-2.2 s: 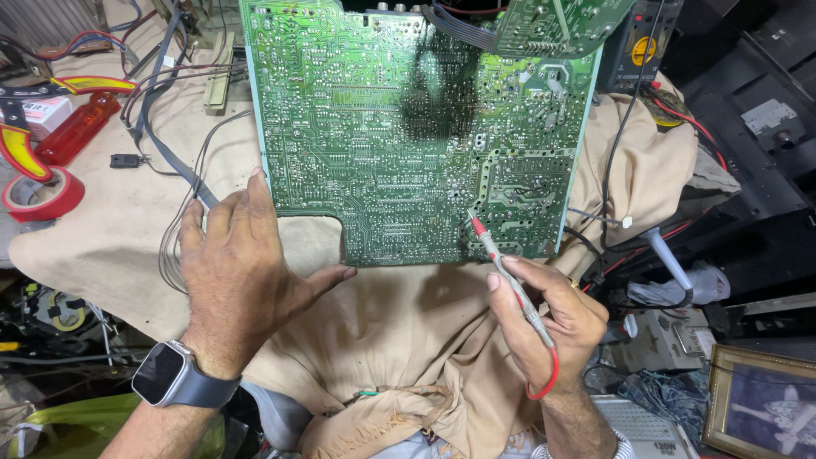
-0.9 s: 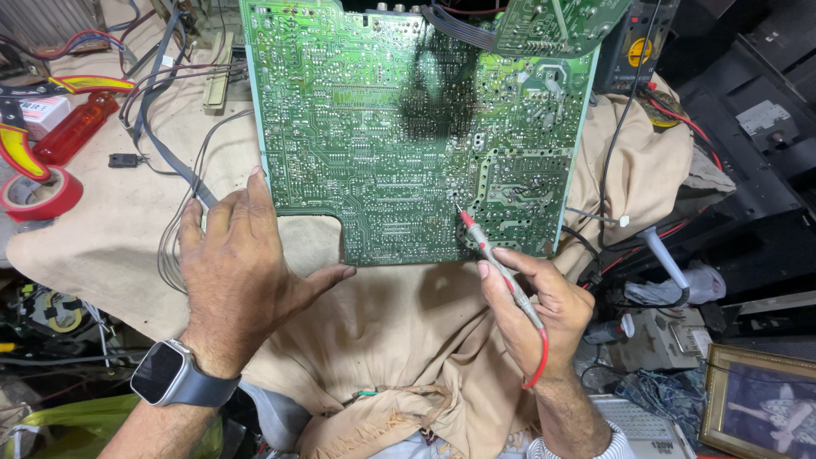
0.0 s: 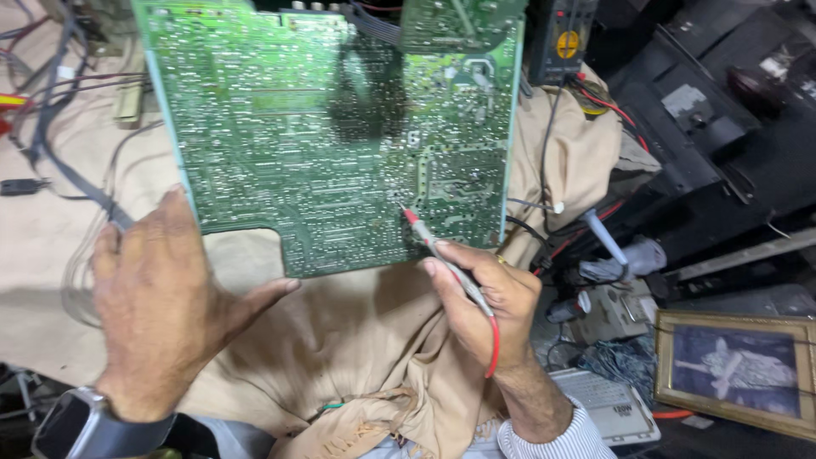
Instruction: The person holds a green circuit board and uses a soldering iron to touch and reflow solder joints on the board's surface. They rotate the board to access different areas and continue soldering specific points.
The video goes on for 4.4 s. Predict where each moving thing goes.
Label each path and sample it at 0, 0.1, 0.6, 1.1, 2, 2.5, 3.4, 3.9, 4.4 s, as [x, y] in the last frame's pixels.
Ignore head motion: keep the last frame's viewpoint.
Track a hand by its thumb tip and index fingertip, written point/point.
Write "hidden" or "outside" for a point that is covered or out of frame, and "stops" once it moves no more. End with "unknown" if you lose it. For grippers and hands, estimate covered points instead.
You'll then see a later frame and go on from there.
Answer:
red and grey multimeter probe: [446, 261] [447, 261] [447, 259] [449, 259] [456, 259] [472, 263] [463, 261] [459, 261] [457, 259]
right hand: [434, 269]/[443, 244] [433, 268]/[443, 243] [430, 265]/[441, 242] [434, 266]/[446, 242] [443, 266]/[451, 238] [459, 262]/[471, 242] [450, 263]/[460, 241] [444, 262]/[454, 240] [443, 261]/[451, 238]

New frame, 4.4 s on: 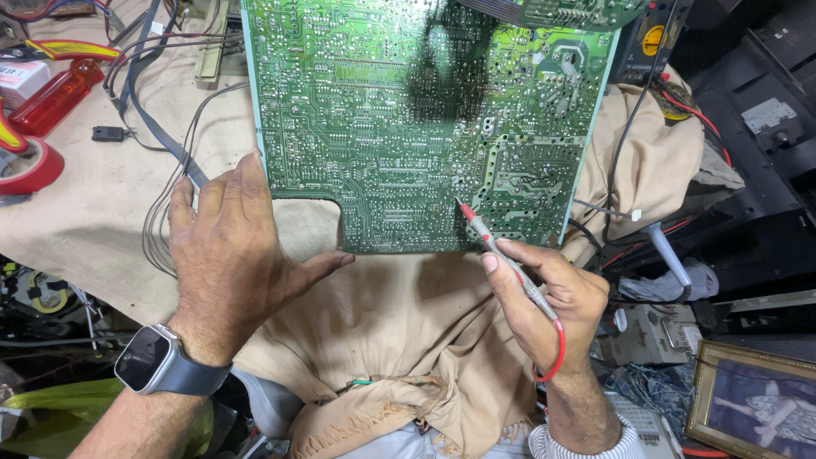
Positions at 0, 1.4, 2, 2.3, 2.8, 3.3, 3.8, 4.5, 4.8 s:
large green circuit board: [421, 115] [419, 111] [417, 112] [403, 117] [406, 116] [415, 111] [406, 117] [400, 116] [394, 115]
red and grey multimeter probe: [507, 261] [516, 256] [510, 257] [500, 258] [499, 259] [495, 264] [433, 403] [491, 374] [508, 365]
right hand: [492, 262]/[505, 239] [502, 251]/[509, 233] [493, 251]/[499, 236] [485, 254]/[492, 242] [484, 256]/[491, 242] [479, 262]/[489, 244] [431, 417]/[433, 401] [482, 382]/[482, 365] [492, 368]/[498, 345]

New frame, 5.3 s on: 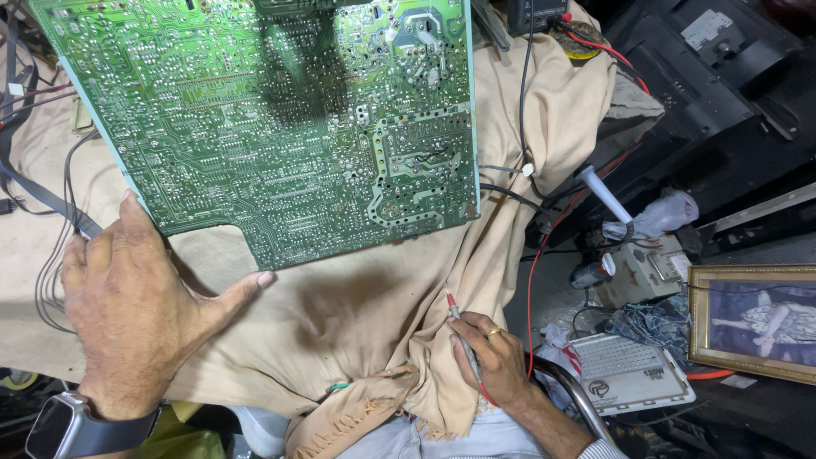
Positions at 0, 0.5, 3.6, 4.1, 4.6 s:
red and grey multimeter probe: [464, 339] [465, 338] [467, 336] [448, 356] [452, 358]
right hand: [456, 339]/[453, 319] [455, 339]/[454, 319] [454, 341]/[449, 320] [483, 350]/[466, 324] [617, 207]/[597, 203]

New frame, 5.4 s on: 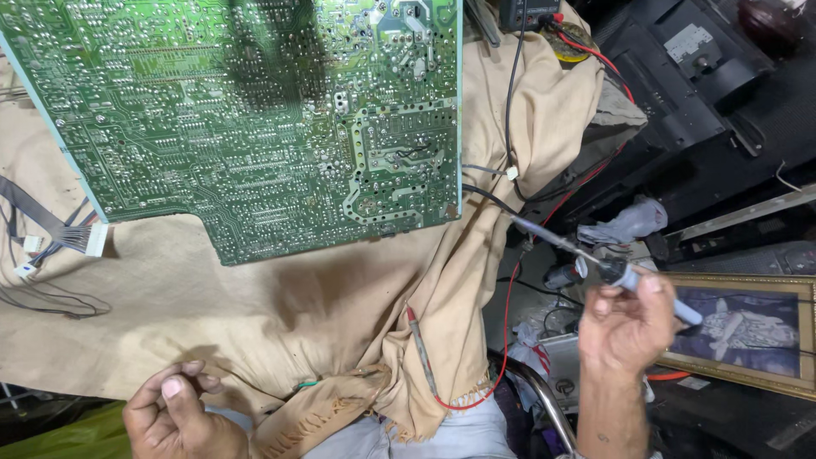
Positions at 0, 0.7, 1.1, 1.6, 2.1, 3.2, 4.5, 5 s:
soldering iron with blue-grey handle: [609, 266] [552, 244] [550, 241] [551, 243] [548, 241] [529, 259] [568, 213] [563, 217]
left hand: [168, 381]/[177, 379] [185, 378]/[189, 372] [198, 340]/[179, 328] [237, 296]/[187, 255] [246, 284]/[219, 250] [259, 283]/[223, 243] stops
right hand: [653, 281]/[633, 283] [589, 247]/[576, 250] [586, 246]/[573, 248] [590, 249]/[578, 247] [587, 248]/[577, 251] [561, 267]/[550, 270] [612, 206]/[605, 217] [606, 215]/[599, 224]

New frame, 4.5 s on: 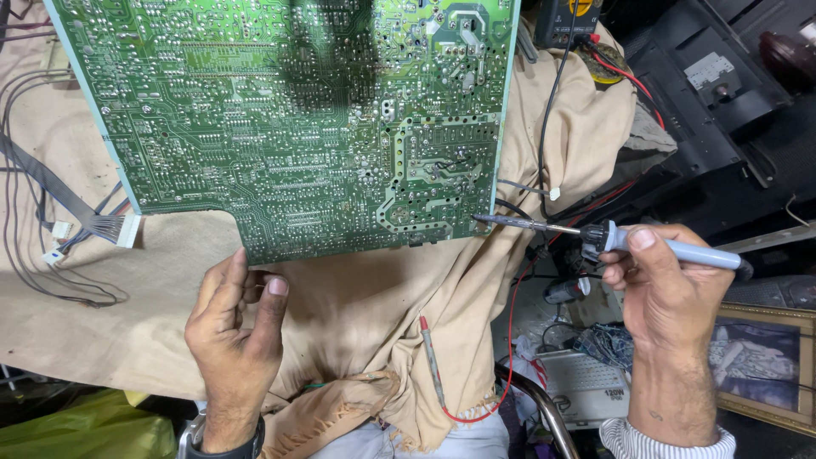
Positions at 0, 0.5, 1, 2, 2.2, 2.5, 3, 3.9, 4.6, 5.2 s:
large green circuit board: [300, 113] [299, 113] [298, 115] [290, 108] [288, 106] stops
soldering iron with blue-grey handle: [602, 237] [597, 242] [551, 312] [497, 327] [511, 318] [497, 324] [493, 329] [505, 318] [498, 318] [498, 319]
left hand: [276, 283]/[246, 243] [277, 283]/[246, 243] [277, 285]/[246, 243] [253, 266]/[249, 247] stops
right hand: [642, 232]/[632, 242] [635, 241]/[626, 248] [567, 327]/[590, 307] [489, 346]/[510, 345] [502, 343]/[524, 338] [480, 347]/[500, 344] [470, 354]/[493, 354] [499, 354]/[521, 333] [491, 355]/[510, 333] [491, 353]/[507, 335]

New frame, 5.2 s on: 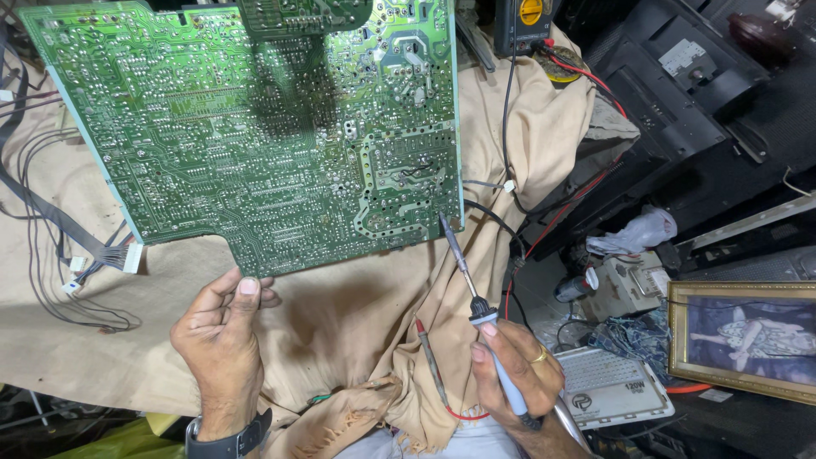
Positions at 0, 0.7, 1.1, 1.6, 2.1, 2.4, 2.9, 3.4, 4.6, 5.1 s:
right hand: [479, 343]/[489, 323] [482, 347]/[492, 326] [485, 359]/[497, 339] [496, 346]/[505, 322] [491, 340]/[501, 318] [488, 341]/[498, 318] [488, 340]/[498, 316] [486, 341]/[496, 317] [491, 338]/[505, 314] [477, 337]/[499, 313]

